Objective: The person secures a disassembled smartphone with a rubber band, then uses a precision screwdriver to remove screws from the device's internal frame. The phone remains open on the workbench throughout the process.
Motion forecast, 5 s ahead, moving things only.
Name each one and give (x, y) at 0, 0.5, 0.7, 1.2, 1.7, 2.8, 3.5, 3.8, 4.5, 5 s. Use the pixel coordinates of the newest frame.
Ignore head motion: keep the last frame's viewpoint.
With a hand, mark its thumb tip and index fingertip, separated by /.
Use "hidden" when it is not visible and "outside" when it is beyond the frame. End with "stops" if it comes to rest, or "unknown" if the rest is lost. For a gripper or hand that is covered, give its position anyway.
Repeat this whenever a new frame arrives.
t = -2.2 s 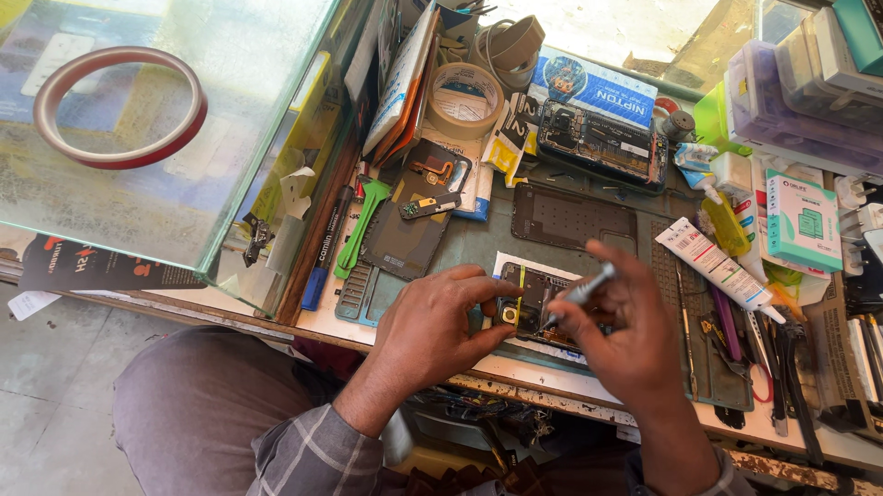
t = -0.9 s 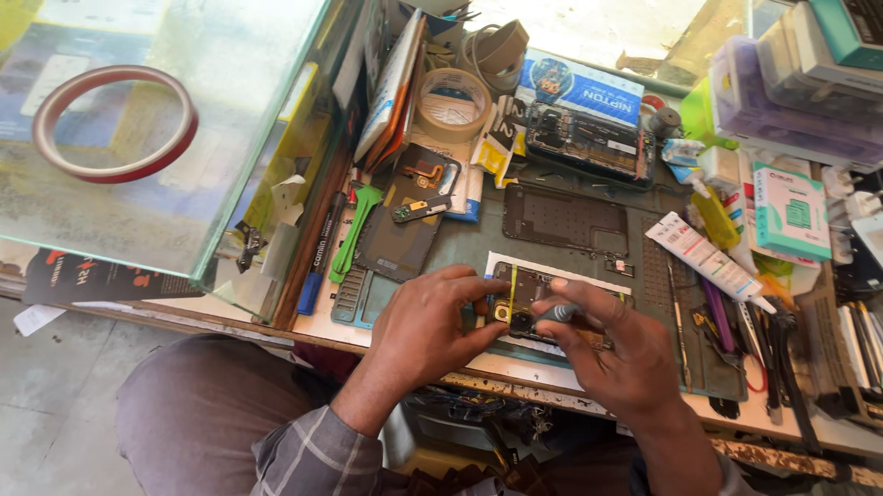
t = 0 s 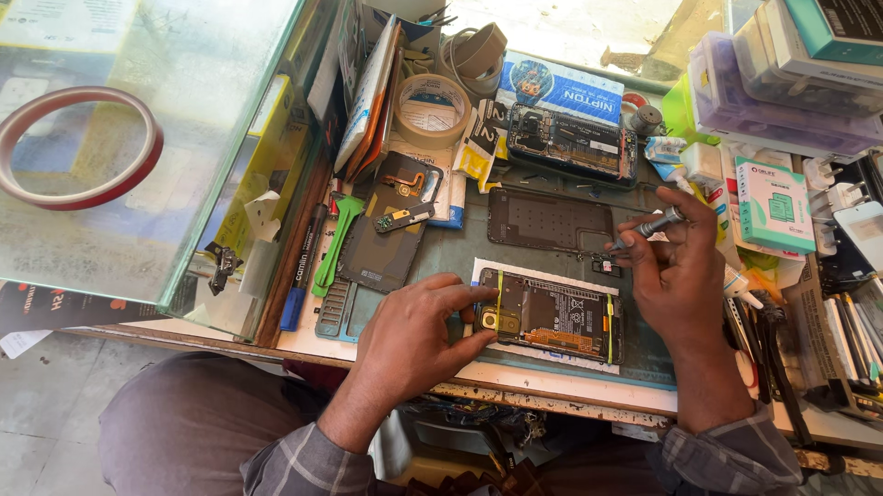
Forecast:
silver precision screwdriver: (640, 233) (653, 234) (646, 245) (578, 262) (573, 264) (549, 263) (561, 251) (540, 270) (548, 264) (548, 265)
right hand: (629, 236)/(665, 190) (636, 236)/(679, 194) (630, 249)/(677, 204) (566, 271)/(594, 220) (561, 274)/(588, 222) (536, 277)/(550, 214) (553, 259)/(574, 198) (528, 290)/(540, 229) (534, 282)/(537, 224) (531, 282)/(549, 219)

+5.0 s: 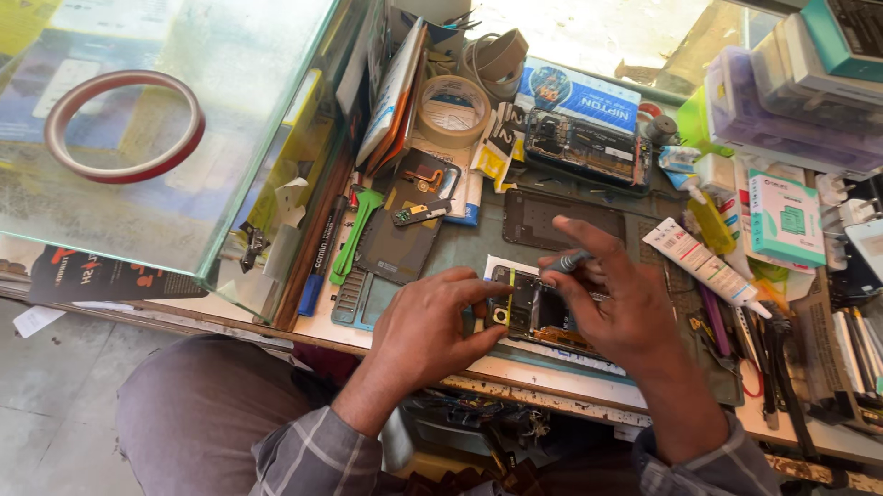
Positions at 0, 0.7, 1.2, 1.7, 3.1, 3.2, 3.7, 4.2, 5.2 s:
silver precision screwdriver: (566, 263) (670, 256) (672, 225) (661, 228) (555, 231) (549, 231) stops
left hand: (499, 334)/(506, 292) (543, 378)/(538, 284) (548, 380)/(529, 263) (547, 378)/(522, 263) (522, 326)/(481, 281) (521, 334)/(479, 282) (519, 348)/(479, 281) stops
right hand: (548, 280)/(568, 218) (646, 256)/(701, 205) (658, 223)/(705, 175) (649, 225)/(691, 187) (537, 240)/(572, 178) (532, 240)/(565, 180) (528, 239)/(561, 183) (528, 238)/(563, 183) (530, 240)/(569, 179)

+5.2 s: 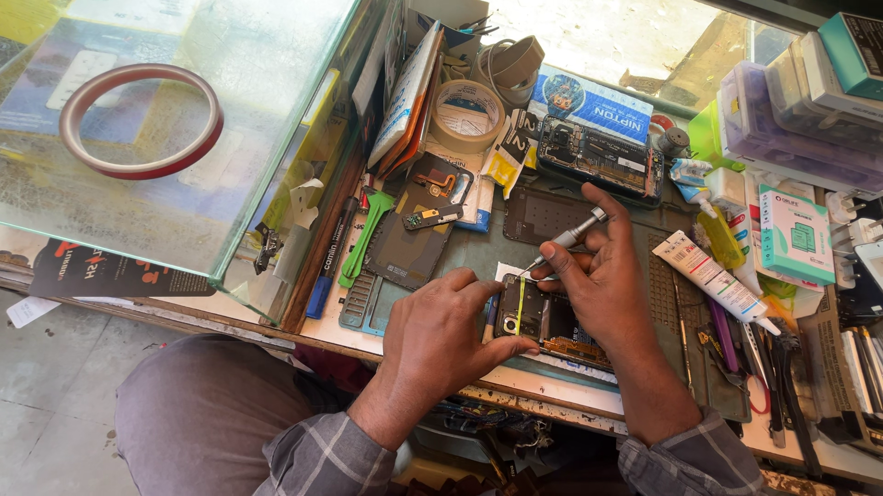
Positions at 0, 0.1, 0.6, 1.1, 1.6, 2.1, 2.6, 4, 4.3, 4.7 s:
silver precision screwdriver: (563, 241) (563, 241) (559, 248) (540, 257) (556, 254) (554, 248) (550, 254) (636, 245) (659, 238) (635, 243)
right hand: (547, 248)/(588, 188) (547, 248)/(588, 188) (540, 261)/(582, 191) (523, 280)/(548, 207) (528, 270)/(545, 213) (536, 269)/(551, 207) (534, 271)/(542, 216) (631, 233)/(648, 189) (651, 226)/(672, 187) (629, 232)/(648, 188)

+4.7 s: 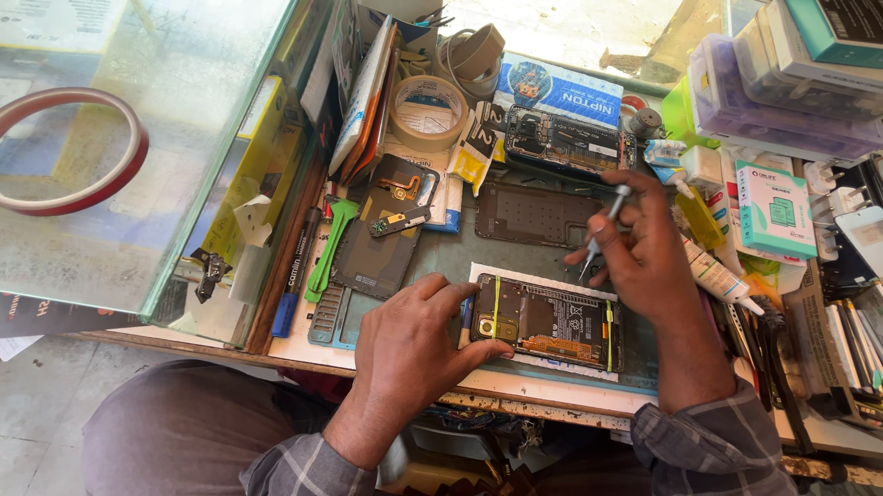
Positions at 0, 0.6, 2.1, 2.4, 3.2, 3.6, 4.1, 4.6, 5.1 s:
silver precision screwdriver: (603, 231) (614, 222) (526, 259) (522, 269) (509, 311) (486, 328) (500, 332) stops
left hand: (510, 355)/(471, 288) (507, 356)/(470, 289) (475, 315)/(471, 312) (470, 312)/(466, 308) (464, 309)/(468, 292) (463, 309)/(463, 292) (468, 309)/(470, 292) stops
right hand: (595, 221)/(613, 174) (594, 220)/(621, 172) (512, 271)/(536, 201) (510, 287)/(538, 210) (496, 331)/(508, 263) (493, 349)/(483, 290) (482, 348)/(493, 289) (480, 351)/(496, 287) (485, 351)/(484, 303)

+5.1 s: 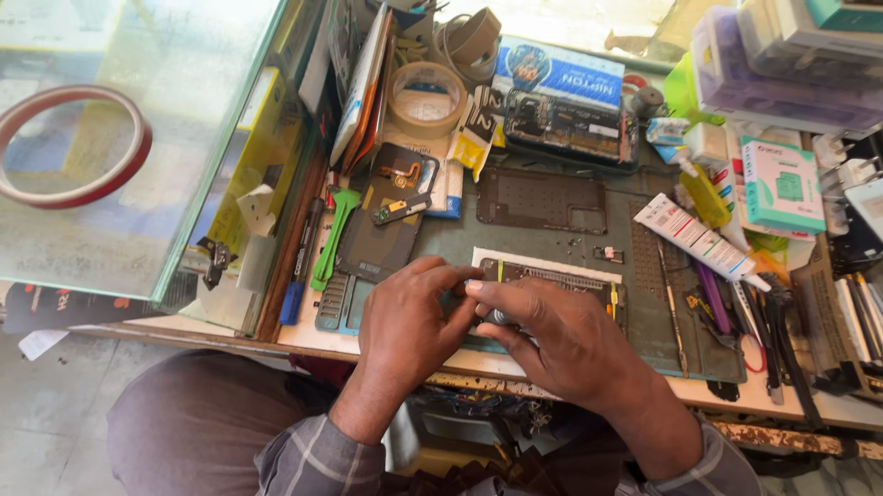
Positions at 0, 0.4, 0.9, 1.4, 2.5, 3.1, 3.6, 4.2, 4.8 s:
silver precision screwdriver: (497, 316) (633, 219) (633, 220) (588, 253) (524, 272) (555, 270) (520, 254) (507, 253) (491, 242)
left hand: (478, 295)/(478, 275) (476, 295)/(478, 278) (475, 295)/(477, 279) (484, 297)/(480, 276) (473, 297)/(474, 289) (465, 289)/(471, 275) (459, 289)/(464, 280) (461, 292)/(463, 281) (466, 294)/(459, 281)
right hand: (488, 335)/(485, 286) (606, 237)/(650, 171) (613, 229)/(648, 168) (570, 265)/(617, 195) (515, 291)/(538, 217) (543, 287)/(572, 224) (504, 270)/(520, 216) (495, 269)/(501, 216) (475, 265)/(473, 198)

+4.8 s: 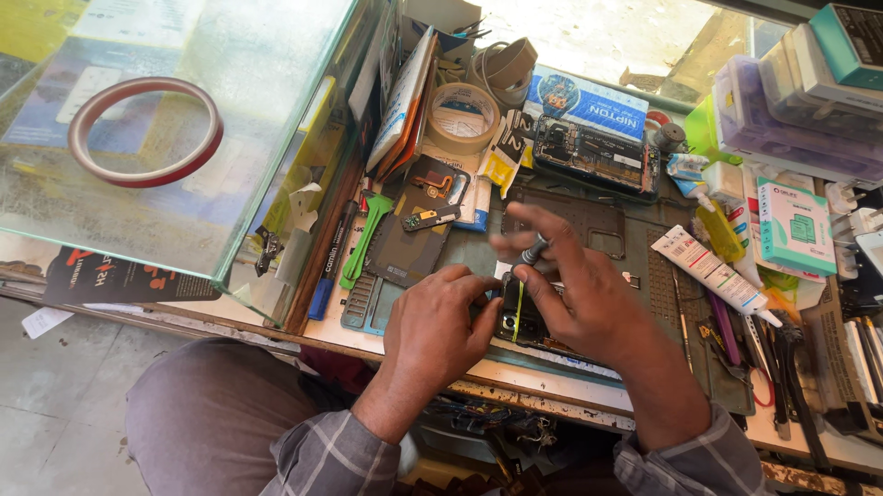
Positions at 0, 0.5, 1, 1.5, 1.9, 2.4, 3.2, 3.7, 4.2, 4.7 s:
silver precision screwdriver: (530, 254) (531, 264) (537, 266) (530, 268) (530, 262) (535, 259) (545, 267) (542, 269) (555, 263) (552, 262)
right hand: (511, 275)/(517, 210) (515, 276)/(525, 229) (526, 280)/(535, 216) (518, 282)/(520, 219) (511, 281)/(518, 212) (511, 279)/(529, 209) (523, 279)/(555, 214) (520, 284)/(549, 221) (536, 271)/(570, 216) (535, 274)/(568, 218)

